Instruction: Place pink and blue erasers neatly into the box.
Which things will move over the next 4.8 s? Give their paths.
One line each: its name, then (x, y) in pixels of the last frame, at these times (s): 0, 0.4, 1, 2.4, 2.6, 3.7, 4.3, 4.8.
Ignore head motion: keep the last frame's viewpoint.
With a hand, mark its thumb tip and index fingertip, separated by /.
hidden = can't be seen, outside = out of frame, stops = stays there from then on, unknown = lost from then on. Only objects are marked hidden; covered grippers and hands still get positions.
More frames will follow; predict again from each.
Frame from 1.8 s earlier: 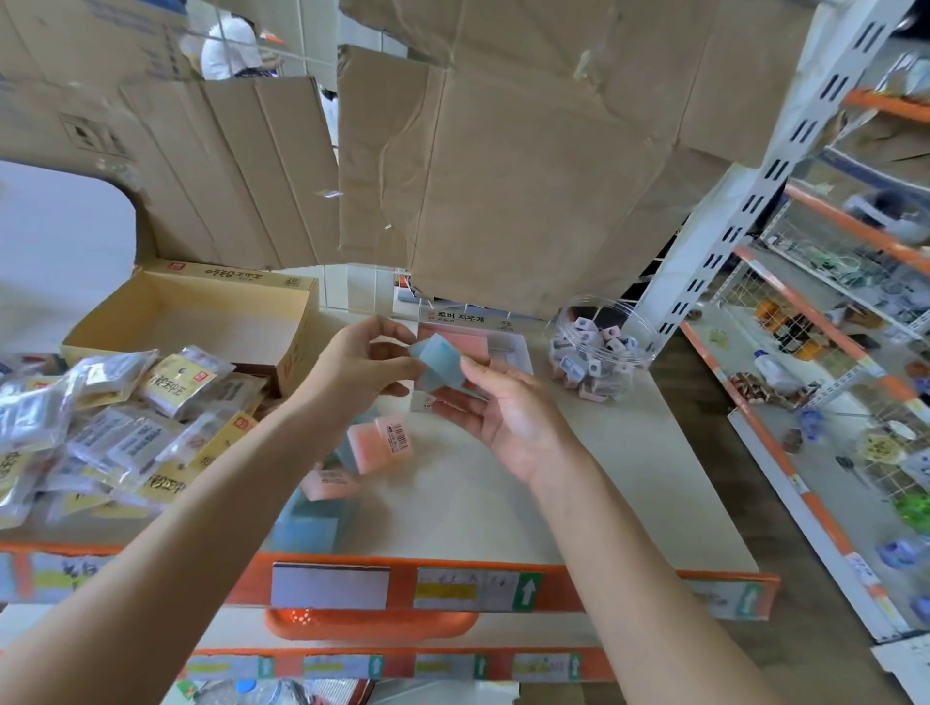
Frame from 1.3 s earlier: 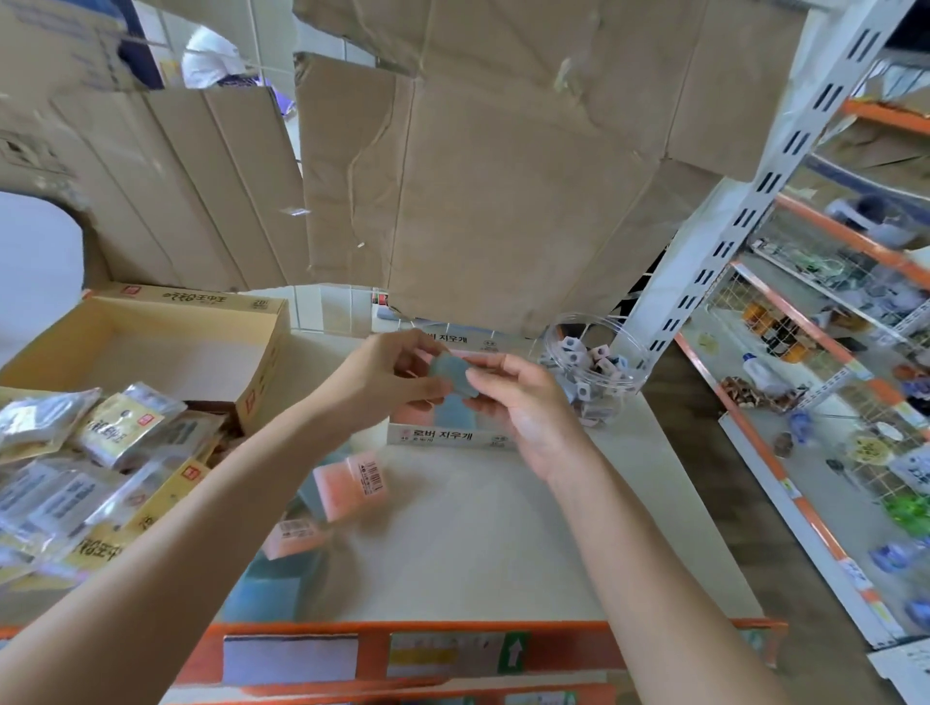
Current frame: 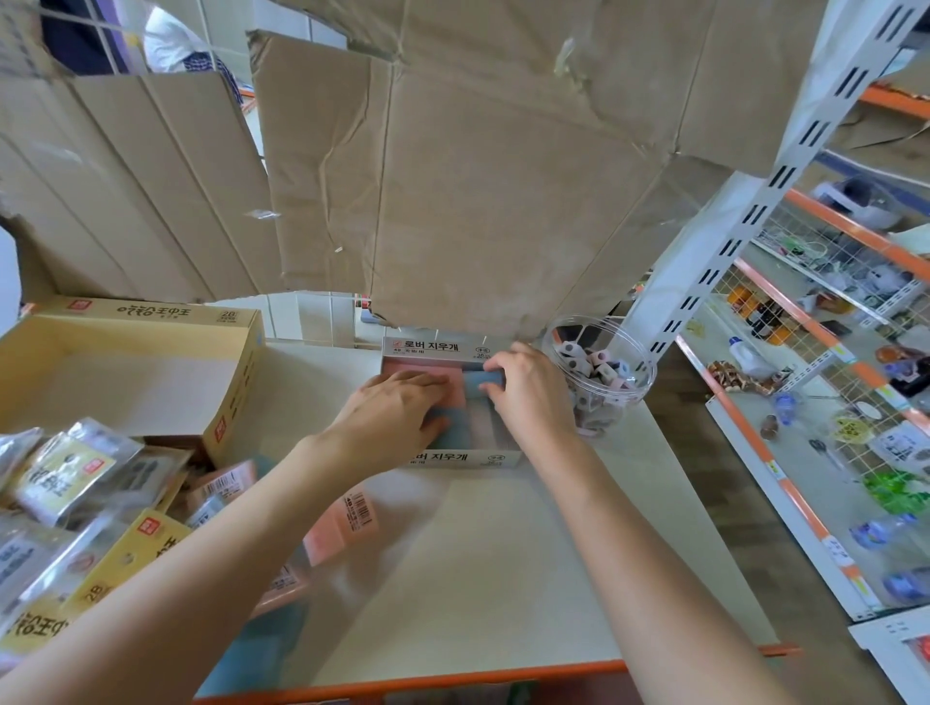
blue eraser: hidden hidden hidden (291, 482) (282, 486) (381, 444) (394, 426) (495, 396)
left hand: (450, 406)/(459, 375) (450, 405)/(458, 372) (450, 405)/(458, 371) (293, 504)/(329, 482) (284, 525)/(309, 483) (313, 484)/(319, 472) (366, 411)/(384, 409) (422, 394)/(444, 379)
right hand: (485, 378)/(487, 361) (496, 370)/(488, 368) (479, 377)/(481, 361) (416, 427)/(401, 430) (407, 440)/(392, 441) (393, 447)/(385, 437) (406, 423)/(403, 406) (509, 389)/(501, 378)

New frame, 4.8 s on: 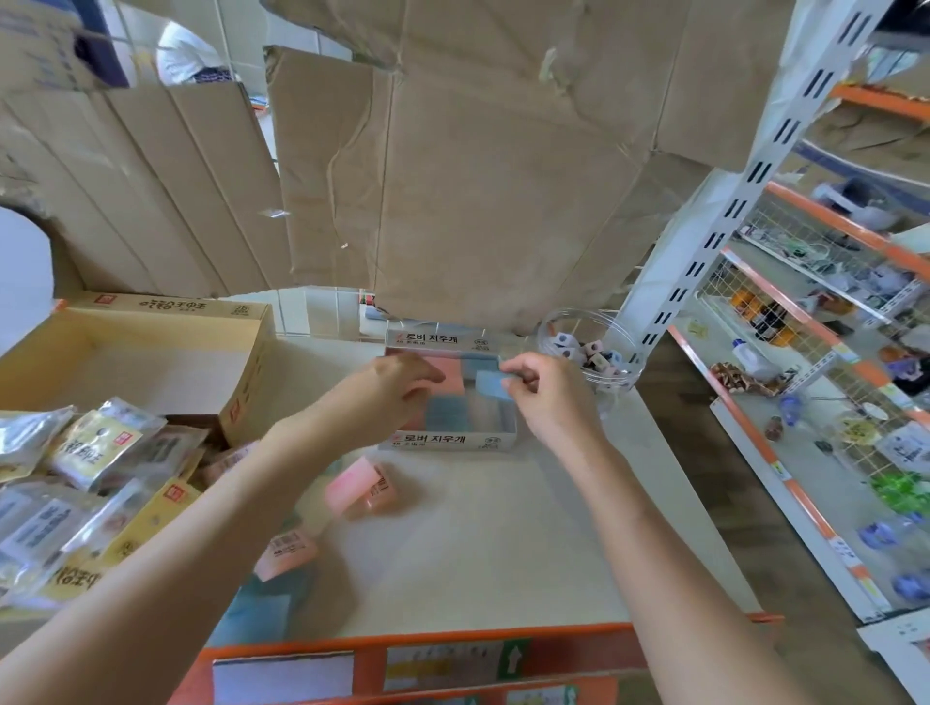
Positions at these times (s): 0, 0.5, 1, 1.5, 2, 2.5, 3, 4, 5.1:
blue eraser: (303, 457) (303, 457) (303, 457) (303, 457) (303, 457) (303, 457) (323, 427) (363, 408) (389, 400)
blue eraser: hidden hidden hidden hidden hidden hidden hidden (285, 463) (344, 422)
left hand: (423, 380)/(444, 366) (439, 399)/(460, 375) (439, 400)/(460, 375) (438, 398)/(459, 373) (439, 400)/(458, 374) (328, 433)/(341, 412) (327, 435)/(332, 412) (345, 395)/(349, 395) (361, 444)/(373, 366)
right hand: (506, 376)/(498, 366) (488, 381)/(488, 379) (504, 371)/(489, 368) (495, 392)/(480, 372) (481, 394)/(479, 370) (427, 382)/(428, 370) (397, 415)/(388, 396) (369, 386)/(364, 372) (404, 397)/(393, 386)

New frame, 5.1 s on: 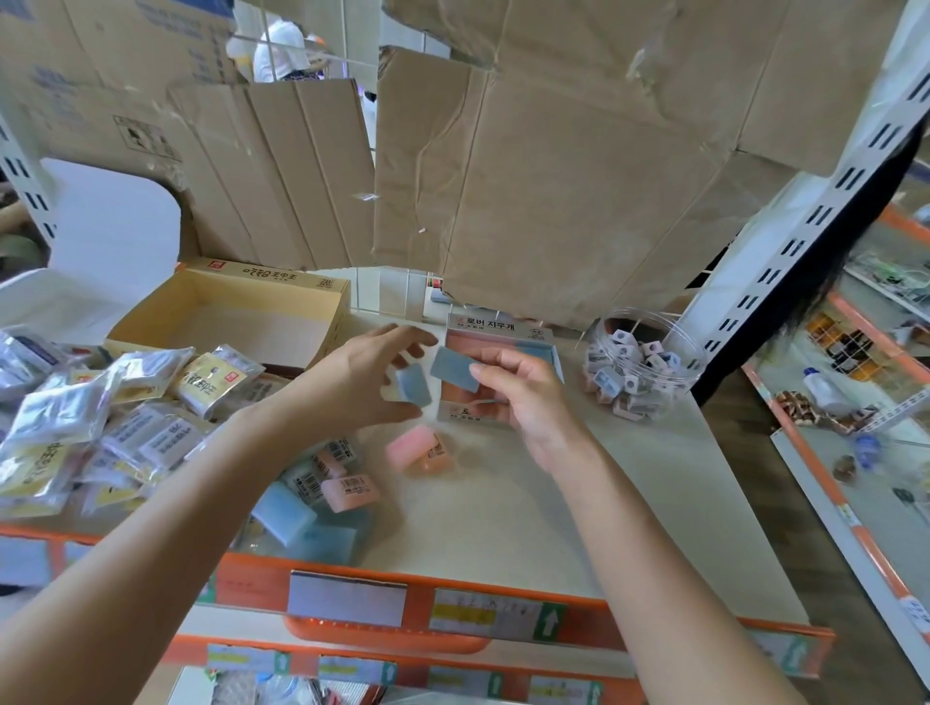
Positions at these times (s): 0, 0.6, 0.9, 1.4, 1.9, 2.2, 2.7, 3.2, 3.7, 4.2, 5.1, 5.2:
blue eraser: (455, 369) (460, 377) (464, 359) (466, 367) (528, 367) (543, 382) (539, 382) (546, 378) (536, 394) stops
blue eraser: (413, 385) (441, 383) (445, 367) hidden hidden hidden hidden hidden hidden hidden hidden hidden
left hand: (423, 410)/(440, 340) (449, 402)/(469, 317) (455, 384)/(445, 341) (445, 386)/(460, 349) (481, 378)/(491, 344) (496, 389)/(510, 374) (500, 390)/(503, 381) (496, 394)/(503, 384) (498, 392)/(505, 382) (499, 391)/(503, 386) (466, 378)/(479, 367) (446, 395)/(454, 387)
right hand: (466, 371)/(458, 359) (464, 366)/(472, 361) (475, 353)/(480, 347) (473, 356)/(479, 350) (534, 363)/(535, 354) (552, 372)/(552, 368) (549, 370)/(543, 367) (559, 364)/(553, 369) (549, 381)/(540, 388) (537, 397)/(532, 374) (499, 377)/(499, 372) (481, 388)/(476, 380)

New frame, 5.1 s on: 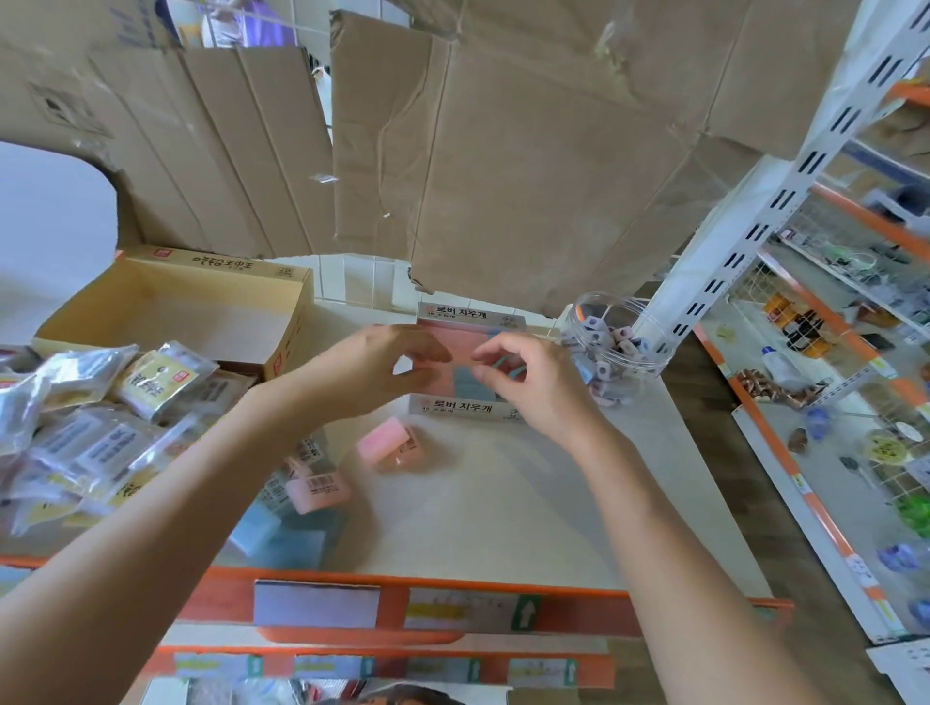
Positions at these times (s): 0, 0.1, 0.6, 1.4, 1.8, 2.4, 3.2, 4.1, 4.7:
blue eraser: (291, 548) (291, 548) (291, 548) (291, 548) (291, 548) (358, 513) (405, 447) (449, 391) (525, 374)
blue eraser: hidden hidden hidden hidden hidden (287, 523) (345, 454) (432, 396) hidden
left hand: (436, 370)/(450, 358) (415, 388)/(424, 379) (338, 505)/(355, 477) (314, 469)/(329, 449) (300, 491)/(316, 464) (315, 552)/(340, 507) (345, 450)/(364, 436) (427, 423)/(459, 378) (447, 370)/(472, 361)
right hand: (470, 368)/(470, 362) (452, 379)/(447, 372) (381, 462)/(381, 456) (318, 539)/(324, 503) (352, 532)/(351, 498) (384, 520)/(374, 492) (428, 456)/(423, 432) (465, 392)/(464, 372) (535, 371)/(536, 359)

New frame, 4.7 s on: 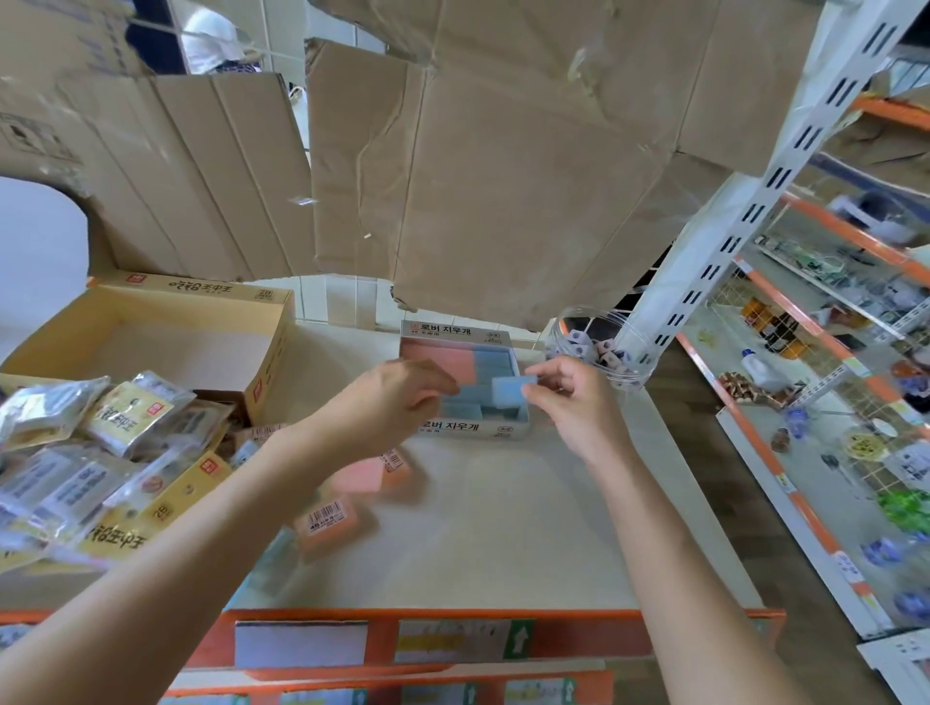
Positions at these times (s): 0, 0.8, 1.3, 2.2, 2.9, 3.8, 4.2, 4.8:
blue eraser: (511, 391) (499, 409) (492, 410) (507, 419) stops
pink eraser: (357, 475) (357, 475) (357, 475) (360, 471) (439, 443) (456, 410) (439, 400) (440, 344)
pink eraser: (394, 465) (394, 465) (394, 465) (394, 465) (387, 458) (418, 444) (439, 432) (438, 367)
left hand: (433, 389)/(458, 380) (448, 421)/(467, 404) (447, 422)/(468, 402) (371, 482)/(377, 449) (382, 457)/(403, 430) (396, 440)/(419, 435) (418, 423)/(417, 403) (396, 364)/(391, 337)
right hand: (521, 387)/(521, 375) (514, 395)/(503, 395) (495, 407)/(496, 409) (418, 453)/(412, 446) (453, 442)/(444, 436) (464, 417)/(466, 406) (446, 392)/(446, 389) (438, 350)/(447, 341)

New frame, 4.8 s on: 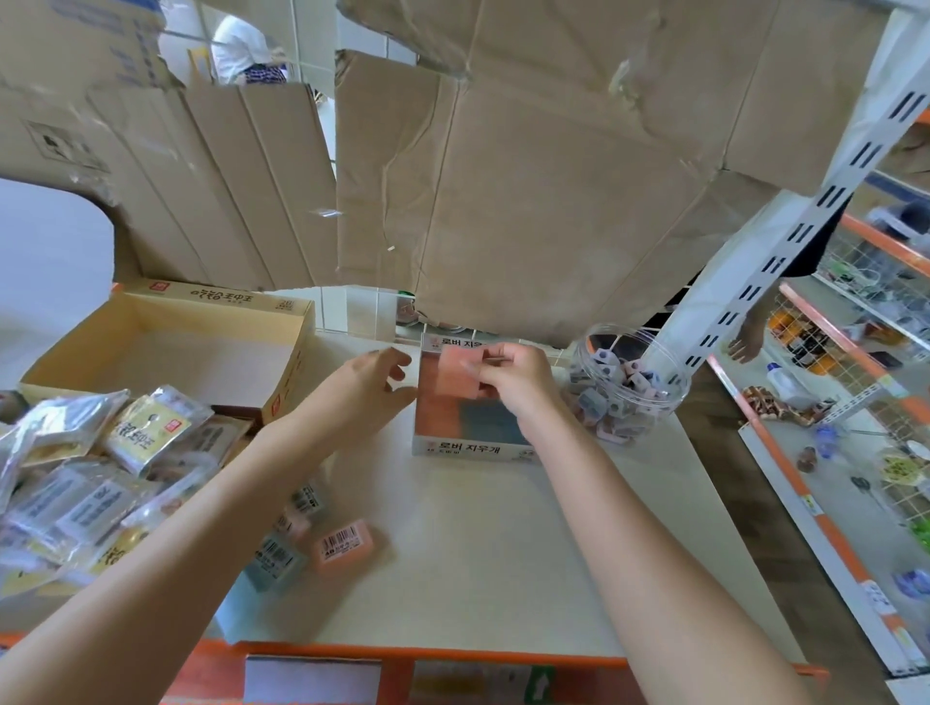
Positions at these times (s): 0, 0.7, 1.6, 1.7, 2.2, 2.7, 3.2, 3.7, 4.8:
pink eraser: (461, 360) (445, 367) stops
pink eraser: (458, 384) (442, 386) stops
pink eraser: (343, 545) (343, 545) (343, 545) (343, 545) (361, 532) (383, 480) (391, 460) (388, 476) (422, 453)
pink eraser: (294, 522) (294, 522) (294, 522) (294, 522) (294, 522) (294, 522) (294, 522) hidden (376, 449)
left hand: (416, 380)/(411, 352) (420, 391)/(420, 367) (403, 425)/(411, 404) (397, 469)/(400, 449) (369, 538)/(389, 510) (378, 476)/(395, 446) (370, 488)/(378, 444) (315, 524)/(328, 498) (380, 468)/(374, 440)
right hand: (459, 366)/(468, 357) (450, 397)/(461, 363) (454, 388)/(456, 364) (450, 412)/(447, 385) (442, 465)/(433, 439) (400, 496)/(402, 476) (411, 464)/(408, 451) (396, 474)/(392, 464) (428, 455)/(409, 442)

